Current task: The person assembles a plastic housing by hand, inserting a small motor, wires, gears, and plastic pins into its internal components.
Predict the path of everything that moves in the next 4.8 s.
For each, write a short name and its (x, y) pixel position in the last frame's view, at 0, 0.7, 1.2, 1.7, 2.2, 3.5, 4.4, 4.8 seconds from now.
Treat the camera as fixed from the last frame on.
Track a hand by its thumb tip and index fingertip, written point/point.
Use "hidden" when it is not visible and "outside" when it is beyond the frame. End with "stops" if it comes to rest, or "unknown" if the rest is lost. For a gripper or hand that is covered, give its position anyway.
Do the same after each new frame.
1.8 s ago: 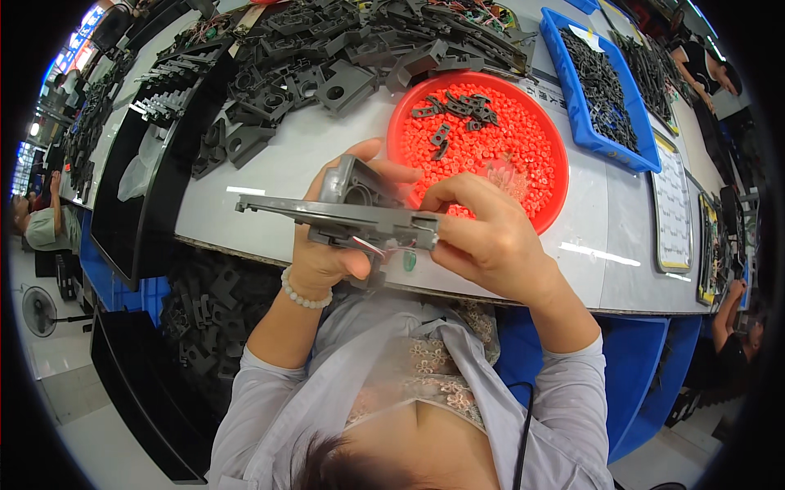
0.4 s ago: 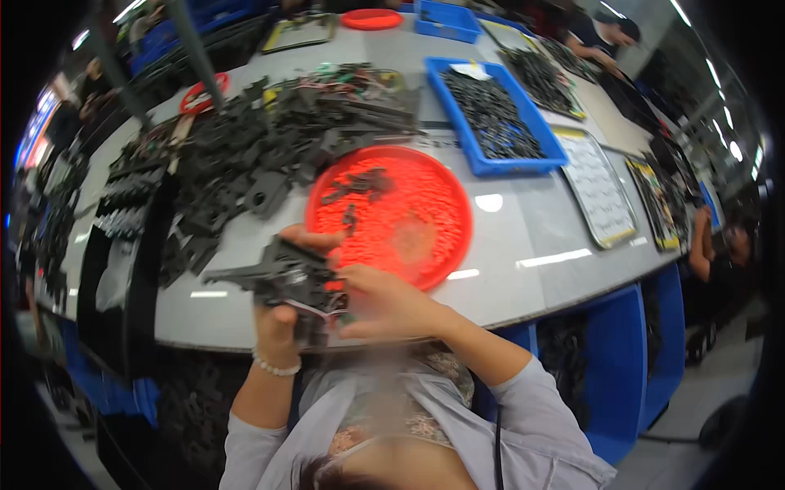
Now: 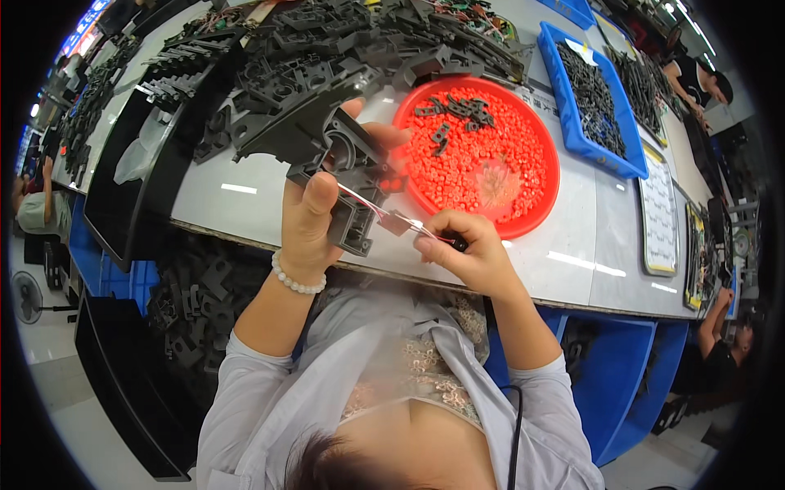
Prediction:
gray plastic housing with long arm: (334, 153) (351, 158) (353, 178) (353, 183) (363, 184) (368, 204) (373, 214) (367, 211)
wired green speaker and circuit assembly: (402, 224) (412, 227) (420, 232) (418, 225) (434, 223) (431, 218) (423, 220) (422, 218)
left hand: (323, 178)/(360, 104) (356, 180)/(381, 121) (368, 184)/(373, 126) (370, 190)/(374, 131) (376, 192)/(377, 138) (385, 208)/(388, 140) (398, 217)/(391, 146) (390, 214)/(380, 145)
right hand: (419, 245)/(418, 239) (403, 253)/(411, 218) (425, 246)/(425, 219) (439, 242)/(440, 214) (434, 237)/(437, 204) (435, 228)/(438, 201) (424, 231)/(430, 203) (419, 227)/(425, 201)

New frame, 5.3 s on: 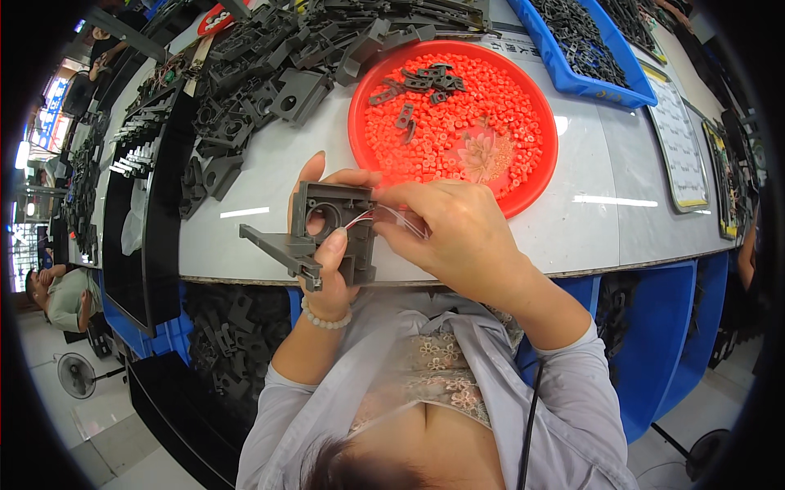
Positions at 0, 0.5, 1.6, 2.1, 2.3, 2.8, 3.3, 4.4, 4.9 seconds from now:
gray plastic housing with long arm: (326, 233) (330, 239) (330, 244) (337, 247) (334, 243) (338, 238) (325, 216) (356, 240) (361, 234)
wired green speaker and circuit assembly: (388, 216) (392, 221) (392, 223) (389, 221) (384, 221) (390, 221) (388, 213) (375, 251) (378, 231)
left hand: (343, 234)/(320, 153) (350, 235)/(327, 157) (349, 247)/(324, 162) (360, 248)/(327, 169) (360, 246)/(328, 166) (357, 237)/(335, 163) (336, 213)/(320, 151) (306, 244)/(394, 191) (306, 212)/(398, 186)
right hand: (390, 229)/(396, 205) (396, 238)/(398, 208) (389, 236)/(395, 207) (390, 234)/(397, 211) (388, 234)/(396, 213) (398, 235)/(403, 208) (433, 250)/(439, 218) (387, 248)/(365, 231) (385, 222)/(359, 204)

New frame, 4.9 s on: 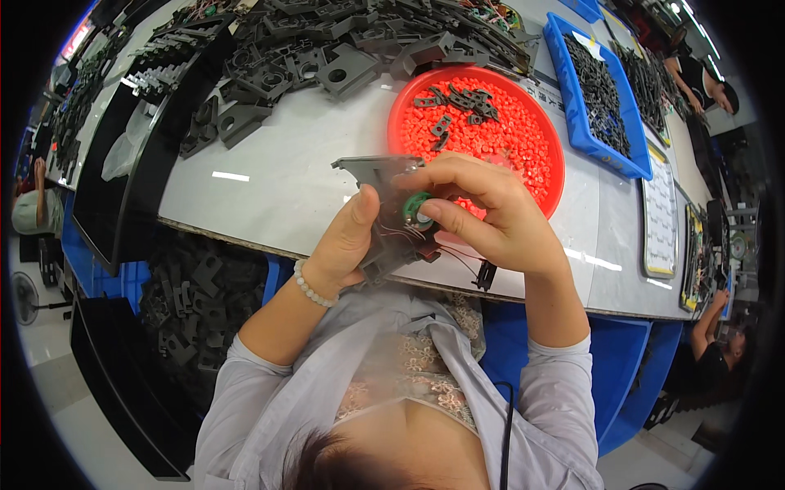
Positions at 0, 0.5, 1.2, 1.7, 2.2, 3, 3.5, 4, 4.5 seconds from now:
gray plastic housing with long arm: (390, 218) (388, 217) (388, 209) (389, 214) (384, 214) (382, 212) (380, 213) (380, 210) (377, 202)
wired green speaker and circuit assembly: (417, 218) (412, 210) (421, 198) (400, 216) (394, 212) (388, 201) (388, 206) (386, 197) (376, 196)
left hand: (353, 180)/(429, 185) (355, 174)/(425, 181) (348, 166)/(424, 174) (349, 168)/(421, 175) (343, 168)/(420, 185) (347, 162)/(419, 183) (348, 162)/(418, 172) (332, 165)/(413, 170) (370, 178)/(399, 152)
right hand: (425, 212)/(407, 188) (422, 210)/(407, 181) (436, 197)/(412, 179) (410, 220)/(395, 187) (411, 210)/(400, 192) (400, 208)/(398, 181) (404, 207)/(401, 189) (406, 200)/(404, 178) (488, 201)/(484, 190)

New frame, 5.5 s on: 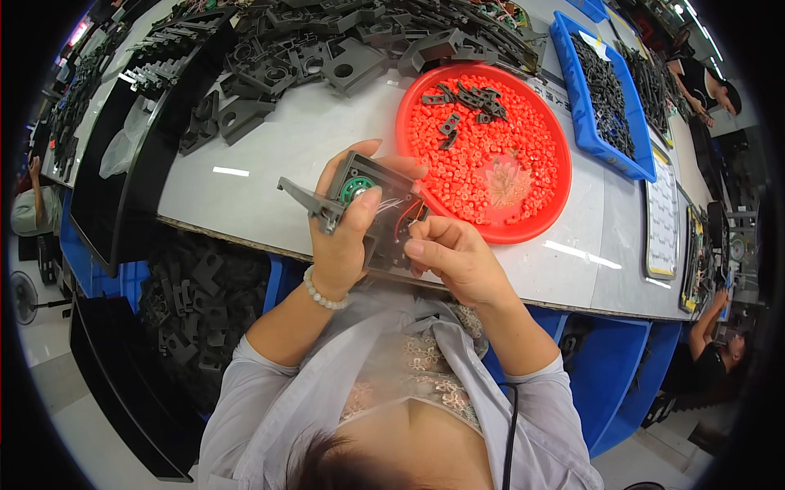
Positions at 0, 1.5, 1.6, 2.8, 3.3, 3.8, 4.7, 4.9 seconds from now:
gray plastic housing with long arm: (372, 211) (340, 203) (339, 204) (365, 218) (369, 215) (359, 214) (315, 200) (303, 190)
wired green speaker and circuit assembly: (373, 202) (350, 192) (350, 195) (368, 220) (367, 207) (355, 204) (313, 189) (302, 175)
left hand: (372, 188)/(378, 143) (356, 193)/(350, 157) (346, 193)/(342, 156) (291, 174)/(396, 171) (349, 186)/(387, 165) (349, 189)/(376, 167) (294, 189)/(335, 155) (282, 178)/(320, 145)
right hand: (408, 247)/(410, 249) (382, 230)/(378, 218) (379, 230)/(376, 219) (379, 209)/(380, 193) (516, 191)/(516, 174) (651, 237)/(651, 233) (534, 369)/(529, 384) (541, 364)/(538, 384)

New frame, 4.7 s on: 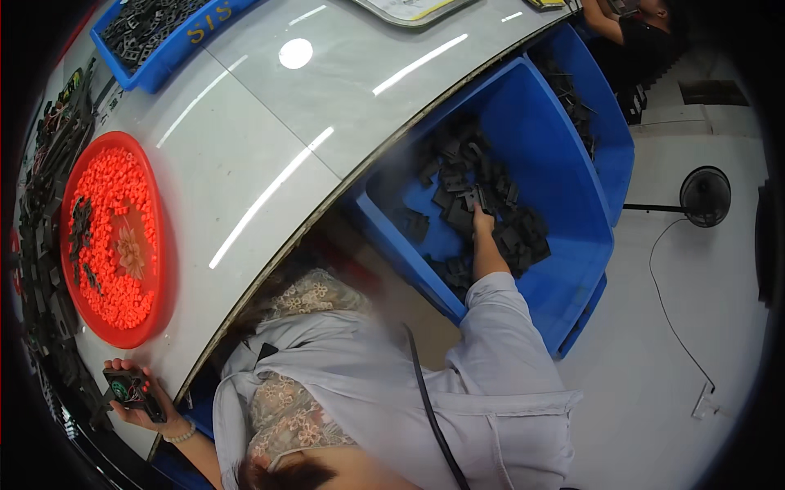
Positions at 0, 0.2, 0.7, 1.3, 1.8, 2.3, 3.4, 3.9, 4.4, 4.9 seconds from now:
wired green speaker and circuit assembly: (124, 390) (117, 387) (118, 387) (120, 386) (120, 384) (124, 374) (112, 385) (113, 377) (119, 388) (119, 383)
handful of gray plastic covers: hidden hidden (458, 189) (448, 191) (458, 172) (291, 77) (239, 75) stops
gray plastic cover pieces: hidden hidden hidden hidden hidden hidden (413, 219) (425, 211) (388, 189) (393, 193)
right hand: (473, 203)/(487, 216) (473, 193)/(494, 206) (440, 193)/(468, 190) (438, 197)/(455, 193) (466, 187)/(471, 177) (306, 75)/(304, 42) (409, 226)/(419, 200) (418, 216)/(427, 187) (390, 180)/(392, 177) (393, 185)/(390, 177)

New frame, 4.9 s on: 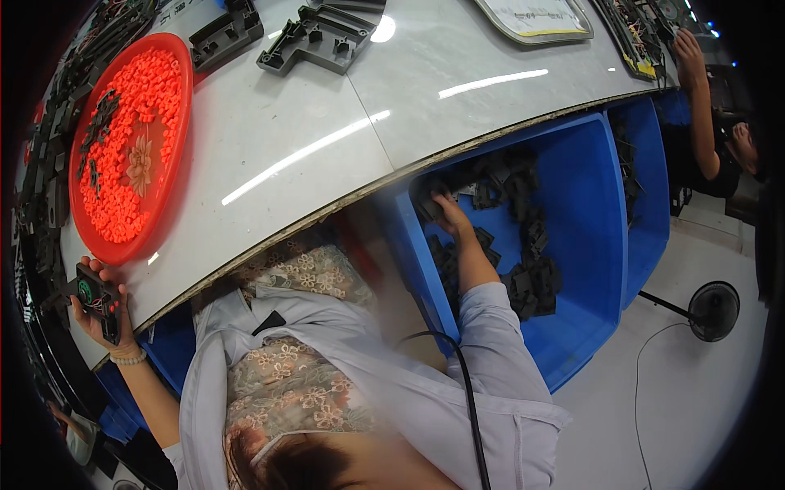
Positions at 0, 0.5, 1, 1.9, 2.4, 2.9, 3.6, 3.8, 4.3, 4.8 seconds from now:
gray plastic housing with long arm: (97, 299) (101, 287) (107, 287) (115, 291) (106, 293) (103, 297) (103, 316) (108, 310) (111, 303) (108, 303)
wired green speaker and circuit assembly: (90, 293) (93, 282) (99, 282) (106, 287) (100, 288) (97, 293) (97, 309) (102, 303) stops
gray plastic cover pieces: (430, 200) (440, 199) (551, 195) outside outside (264, 138) (129, 221) stops
left hand: (78, 303)/(85, 258) (81, 295)/(88, 251) (85, 287)/(95, 243) (91, 289)/(101, 247) (83, 296)/(94, 249) (74, 308)/(92, 248) (88, 321)/(92, 267) (95, 304)/(95, 267) (96, 299)/(98, 264) (94, 297)/(92, 262)
right hand: (433, 191)/(433, 182) (436, 201)/(442, 187) (568, 223)/(568, 178) (338, 28)/outside (339, 18)/outside (325, 116)/(272, 101) (143, 324)/(102, 306) (142, 316)/(106, 309) (143, 305)/(115, 302) (153, 285)/(119, 293)

